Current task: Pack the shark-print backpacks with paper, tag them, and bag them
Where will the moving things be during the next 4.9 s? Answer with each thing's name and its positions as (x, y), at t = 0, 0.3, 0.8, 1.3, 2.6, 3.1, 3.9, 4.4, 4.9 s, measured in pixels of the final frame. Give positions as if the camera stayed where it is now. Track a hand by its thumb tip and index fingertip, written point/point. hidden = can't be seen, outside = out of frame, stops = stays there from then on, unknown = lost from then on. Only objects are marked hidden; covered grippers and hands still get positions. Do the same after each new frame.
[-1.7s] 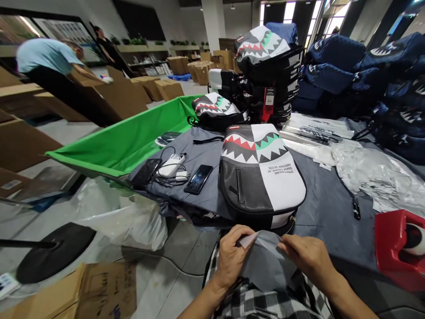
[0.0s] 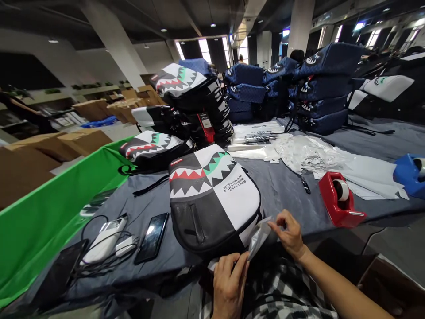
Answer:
black and white shark-print backpack: (214, 199) (214, 199) (218, 204) (218, 201) (201, 182) (208, 192) (203, 194) (207, 196) (204, 195)
white wrapping paper sheet: (258, 237) (252, 246) (247, 256) (251, 255) (211, 212) (222, 228) (225, 242) (230, 245) (230, 245)
left hand: (242, 263)/(247, 253) (241, 265)/(244, 253) (238, 269)/(239, 264) (240, 268)/(239, 266) (179, 215)/(190, 221) (205, 238)/(206, 245) (212, 262)/(215, 258) (218, 253)/(216, 253) (218, 251)/(220, 257)
right hand: (268, 221)/(274, 224) (262, 233)/(255, 233) (264, 237)/(260, 238) (269, 246)/(269, 245) (223, 220)/(233, 204) (239, 213)/(236, 221) (246, 237)/(237, 235) (241, 227)/(242, 232) (237, 234)/(239, 234)

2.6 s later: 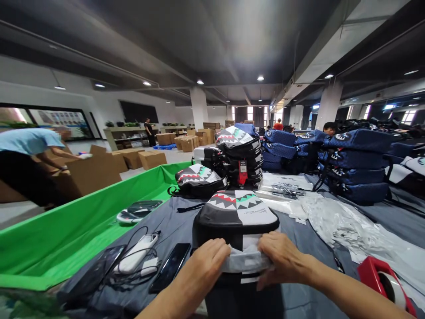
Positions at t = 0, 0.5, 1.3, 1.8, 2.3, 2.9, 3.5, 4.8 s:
black and white shark-print backpack: (237, 226) (239, 237) (231, 237) (232, 240) stops
white wrapping paper sheet: (246, 260) (249, 283) (243, 306) (245, 314) (248, 313) (248, 314) (250, 313) (259, 312)
left hand: (223, 253)/(230, 263) (233, 287)/(232, 297) outside outside/(229, 318) (236, 314)/outside outside outside outside
right hand: (252, 273)/(263, 258) (266, 272)/(262, 280) (265, 310)/(256, 302) (260, 293)/(259, 302) (256, 301)/(258, 303) (260, 289)/(257, 296) (262, 295)/(256, 299) (278, 305)/(276, 310)

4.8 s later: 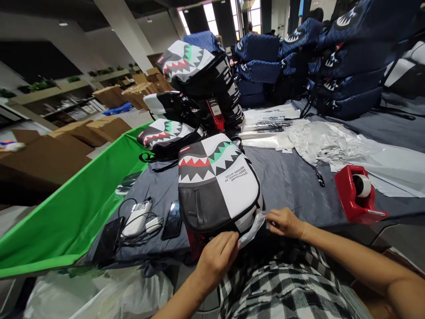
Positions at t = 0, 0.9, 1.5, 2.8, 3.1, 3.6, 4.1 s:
black and white shark-print backpack: (218, 188) (217, 186) (221, 183) (228, 177) (226, 177) (218, 175) (217, 173)
white wrapping paper sheet: (252, 230) (249, 220) (239, 233) (270, 206) (267, 202) (267, 198) (267, 198)
left hand: (237, 247)/(240, 240) (253, 236)/(247, 241) (222, 237)/(229, 235) (271, 217)/(268, 217) (272, 215)/(271, 214) (265, 213)/(263, 209) (265, 214)/(262, 208)
right hand: (268, 220)/(267, 222) (248, 242)/(245, 230) (248, 229)/(251, 228) (286, 208)/(282, 191) (264, 211)/(269, 187) (387, 209)/(381, 208) (375, 201)/(374, 210)

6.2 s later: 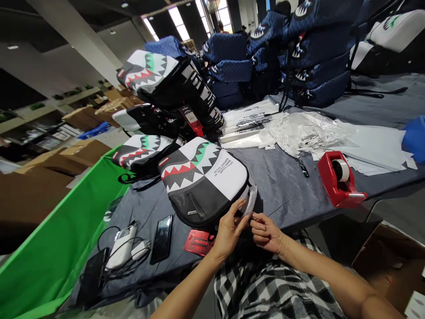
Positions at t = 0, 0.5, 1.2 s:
white wrapping paper sheet: (250, 202) (253, 202) (249, 216)
left hand: (248, 215)/(246, 202) (248, 230)/(257, 216) (232, 220)/(236, 219)
right hand: (255, 216)/(261, 225) (256, 213)/(254, 210) (255, 195)/(264, 206)

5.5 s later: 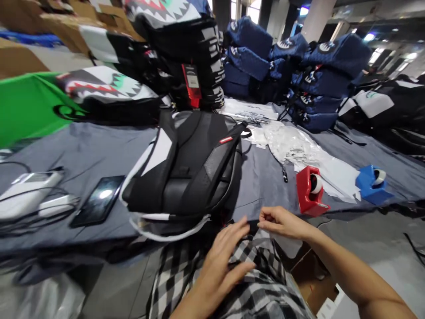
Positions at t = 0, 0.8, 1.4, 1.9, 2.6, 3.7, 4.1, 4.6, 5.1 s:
white wrapping paper sheet: hidden (260, 238) (265, 222) (257, 222) (231, 227) (229, 234) (211, 241) (209, 234) (208, 237)
red and black hang tags: hidden (223, 235) (205, 260) (218, 251) (231, 238) (215, 237) (206, 242) (208, 240) (209, 240)
right hand: (256, 227)/(265, 229) (254, 217)/(258, 221) (252, 197)/(262, 204) (236, 210)/(249, 212) (211, 220)/(222, 220) (208, 212)/(213, 213) (202, 229)/(206, 233) (210, 231)/(202, 232) (207, 221)/(208, 228)

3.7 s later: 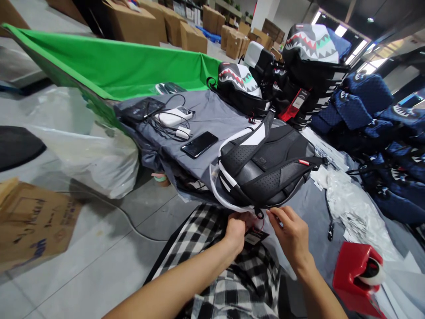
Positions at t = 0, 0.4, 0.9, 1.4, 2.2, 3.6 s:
white wrapping paper sheet: (274, 244) (253, 235) (255, 228) (252, 229) (257, 235) (264, 241)
red and black hang tags: (254, 235) (248, 232) (251, 233) (252, 233) (255, 233) (263, 236)
left hand: (252, 211)/(250, 213) (251, 215)/(251, 213) (256, 215)/(254, 212) (254, 217)/(254, 221) (259, 218)/(260, 213) (268, 226)/(256, 224)
right hand: (272, 212)/(269, 215) (255, 220)/(252, 225) (259, 227)/(255, 222) (259, 217)/(254, 223) (260, 214)/(260, 222) outside

